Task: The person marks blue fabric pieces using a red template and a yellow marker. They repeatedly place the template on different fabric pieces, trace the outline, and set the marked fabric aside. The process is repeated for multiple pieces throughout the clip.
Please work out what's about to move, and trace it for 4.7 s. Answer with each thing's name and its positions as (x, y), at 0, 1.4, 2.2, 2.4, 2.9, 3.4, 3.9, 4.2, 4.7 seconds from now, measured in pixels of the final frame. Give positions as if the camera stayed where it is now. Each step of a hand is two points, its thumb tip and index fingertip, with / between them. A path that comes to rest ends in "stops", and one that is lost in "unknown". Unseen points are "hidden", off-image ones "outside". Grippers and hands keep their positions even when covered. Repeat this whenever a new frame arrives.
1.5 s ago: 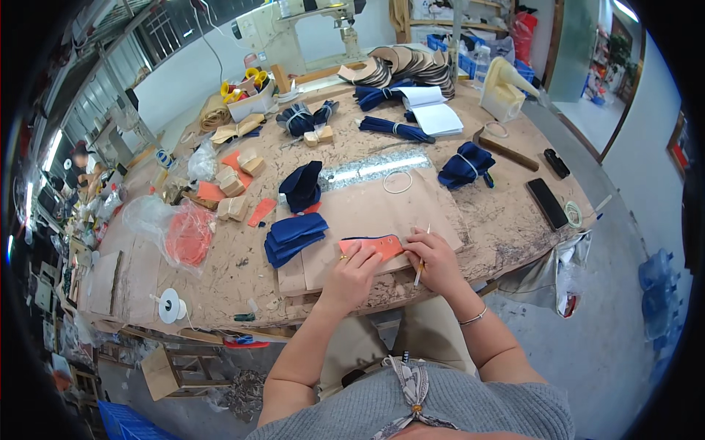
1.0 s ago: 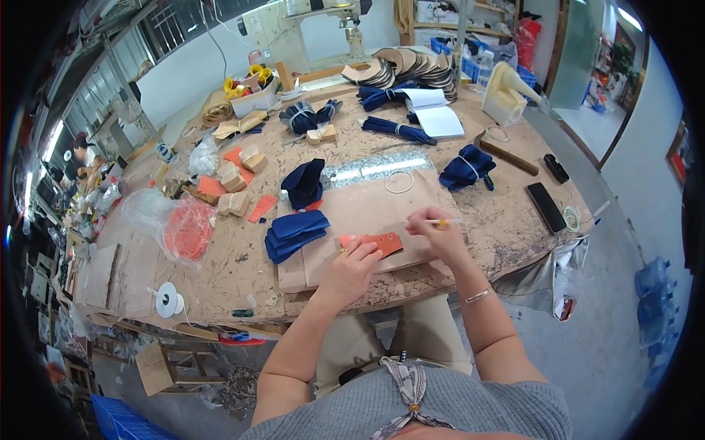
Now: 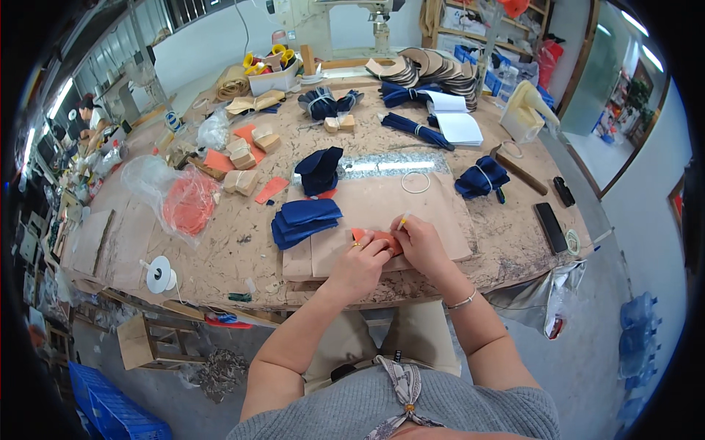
white marker pen with yellow band: (402, 222) (335, 178) (380, 165) (384, 170) (374, 182) (403, 208) (390, 239) stops
red template: (377, 240) (232, 230) (241, 236) stops
stack of blue fabric pieces: (305, 221) (305, 221) (310, 231) (307, 233) (331, 195) (353, 213) stops
left hand: (378, 263)/(388, 251) (252, 228)/(233, 213) (310, 240)/(282, 223) (308, 242)/(286, 220) (345, 211)/(328, 186) (353, 207)/(341, 192) (355, 210)/(346, 198) stops
right hand: (396, 231)/(396, 228) (323, 183)/(326, 182) (366, 162)/(367, 164) (369, 166)/(370, 167) (373, 182)/(371, 180) (383, 208)/(382, 205) (367, 238)/(370, 233) stops

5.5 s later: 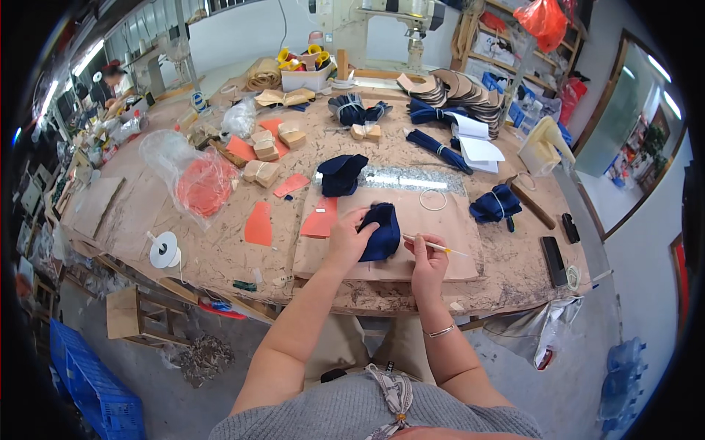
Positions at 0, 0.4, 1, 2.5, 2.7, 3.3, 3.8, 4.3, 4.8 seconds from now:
white marker pen with yellow band: (434, 245) (406, 240) (401, 243) (432, 239) (443, 254) (427, 280) stops
stack of blue fabric pieces: (379, 232) (365, 227) (364, 228) (377, 227) (347, 201) (263, 200) stops
left hand: (375, 222)/(368, 210) (336, 206)/(344, 201) (347, 209)/(360, 209) (380, 234)/(368, 216) (341, 206)/(337, 189) (335, 166)/(318, 158) (342, 175)/(335, 158) (342, 172)/(332, 149) (333, 164)/(321, 146)
right hand: (418, 238)/(418, 236) (388, 238)/(389, 238) (386, 242)/(390, 241) (415, 233)/(413, 233) (424, 249)/(423, 247) (417, 267)/(418, 260) stops

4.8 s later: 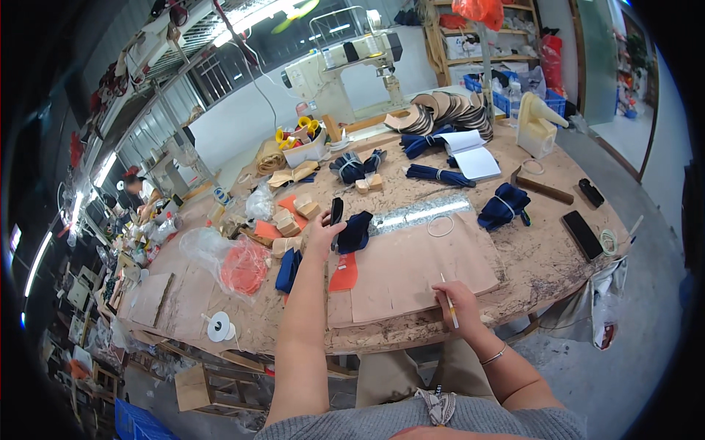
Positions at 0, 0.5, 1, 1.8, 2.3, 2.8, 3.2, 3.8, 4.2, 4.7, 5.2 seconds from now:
white marker pen with yellow band: (449, 302) (450, 305) (451, 304) (448, 274) (461, 280) (467, 282) (445, 283) (460, 270) (448, 279) (440, 277) (436, 269)
small stack of navy fabric pieces: (336, 211) (356, 216) (324, 207) (417, 271) (421, 283) (421, 284) (414, 284) (414, 286) (414, 286) (412, 285) (412, 272)
left hand: (344, 224)/(331, 211) (367, 233)/(347, 211) (342, 215)/(324, 201) (419, 289)/(407, 250) (422, 293)/(409, 262) (421, 296)/(402, 267) (414, 292)/(396, 265) (411, 296)/(393, 269) (409, 296)/(398, 271) (411, 292)/(399, 267) (411, 272)/(402, 257)
right hand: (438, 292)/(435, 287) (437, 294)/(436, 288) (437, 294)/(436, 288) (425, 271)/(439, 246) (442, 267)/(437, 258) (451, 260)/(442, 256) (430, 273)/(432, 258) (447, 256)/(439, 251) (451, 275)/(448, 268) (435, 277)/(435, 266) (429, 270)/(430, 258)

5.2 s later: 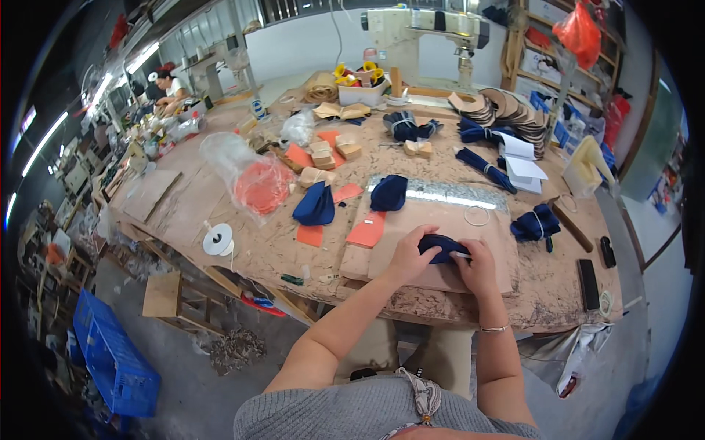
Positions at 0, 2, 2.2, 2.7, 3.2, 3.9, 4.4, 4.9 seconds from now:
white marker pen with yellow band: (460, 255) (467, 279) (468, 278) (466, 280) (526, 260) (483, 257) (476, 258) (470, 257)
red template with white label: (367, 229) (441, 264) (444, 264) (447, 263) (459, 263) (455, 267) stops
small stack of navy fabric pieces: (443, 249) (477, 256) (479, 256) (479, 256) (456, 255) stops
left hand: (436, 248)/(434, 230) (433, 278)/(435, 260) (442, 274)/(442, 260) (444, 273)/(443, 261) (455, 273)/(450, 263) (449, 279)/(449, 264) stops
right hand: (453, 253)/(459, 243) (471, 278)/(470, 265) (471, 279)/(470, 266) (469, 280)/(468, 267) (537, 261)/(526, 251) (476, 259)/(480, 254) (466, 261)/(470, 257) (458, 261)/(462, 259)

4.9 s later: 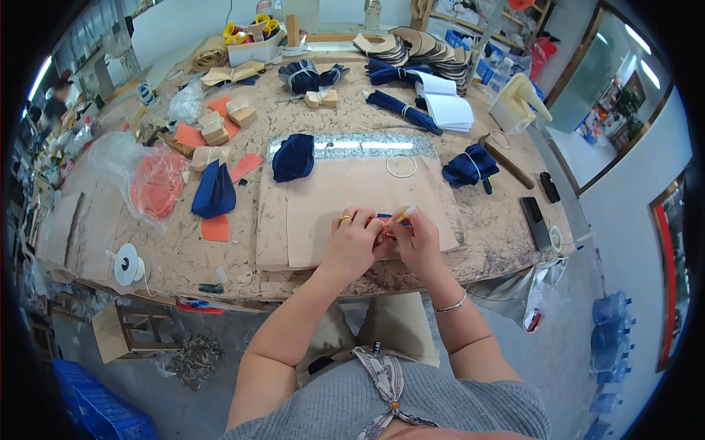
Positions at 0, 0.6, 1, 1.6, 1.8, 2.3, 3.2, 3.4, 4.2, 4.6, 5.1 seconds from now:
white marker pen with yellow band: (403, 217) (453, 214) (385, 244) (442, 231) (451, 233) (428, 219) (410, 224) (405, 218) (442, 216) (368, 251) (395, 233)
red template with white label: (382, 229) (382, 225) (331, 193) (361, 179) (379, 227) (381, 232) (388, 228) (383, 229) (362, 206) (304, 183) (313, 192)
blue fabric piece: hidden (402, 225) (346, 186) (377, 183) (354, 184) stops
blue fabric piece: hidden hidden hidden hidden hidden hidden hidden hidden (377, 231) (358, 231) (365, 230)
left hand: (383, 244)/(378, 229) (386, 235)/(378, 214) (344, 202)/(335, 183) (367, 198)/(368, 177) (379, 242)/(385, 225) (379, 245)/(384, 229) (384, 242)/(385, 228) (384, 241)/(385, 226) (366, 215)/(362, 193) (307, 163)/(308, 154) (311, 174)/(317, 166)
right hand: (391, 223)/(395, 221) (437, 215)/(436, 214) (379, 247)/(380, 233) (431, 221)/(431, 218) (463, 221)/(447, 221) (417, 223)/(418, 218) (401, 230)/(403, 227) (394, 229)/(397, 226) (434, 217)/(435, 213) (381, 245)/(376, 236) (376, 224)/(376, 217)

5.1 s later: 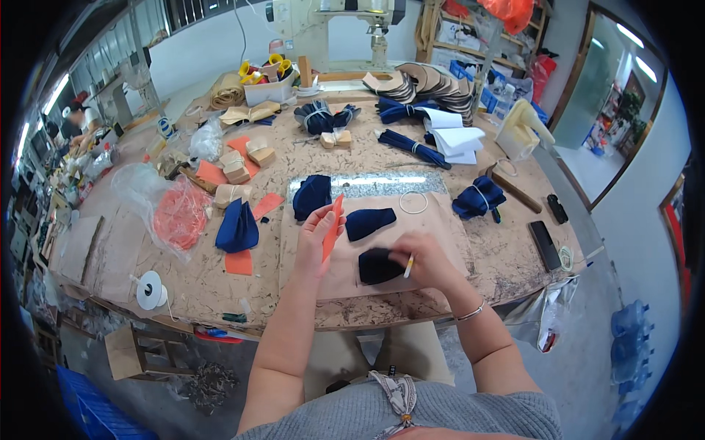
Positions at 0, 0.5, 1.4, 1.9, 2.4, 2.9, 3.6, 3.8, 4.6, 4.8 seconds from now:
white marker pen with yellow band: (409, 265) (441, 235) (431, 254) (424, 253) (422, 251) (450, 241) (410, 280) (396, 279) (396, 265) (401, 262)
red template with white label: (332, 229) (347, 226) (392, 260) (398, 257) (400, 260) (401, 261) (343, 232) (332, 259) (335, 269) (337, 269)
blue fabric piece: (381, 264) (369, 217) stops
blue fabric piece: hidden (413, 260) (413, 260) (413, 260) (413, 260) (413, 260) (413, 260) (384, 264) (372, 262) (377, 263)
left hand: (329, 212)/(334, 205) (356, 235)/(355, 221) (393, 275)/(397, 261) (400, 275)/(401, 264) (401, 271)/(397, 262) (401, 271)/(399, 252) (352, 242)/(343, 221) (338, 265)/(330, 246) (346, 277)/(328, 251) (348, 275)/(329, 250)
right hand: (390, 258)/(391, 251) (424, 216)/(421, 212) (423, 254)/(422, 254) (413, 257)/(415, 257) (406, 257)/(407, 256) (436, 240)/(432, 243) (395, 278)/(400, 267) (381, 282)/(385, 274) (382, 276)/(388, 256) (386, 267)/(393, 252)

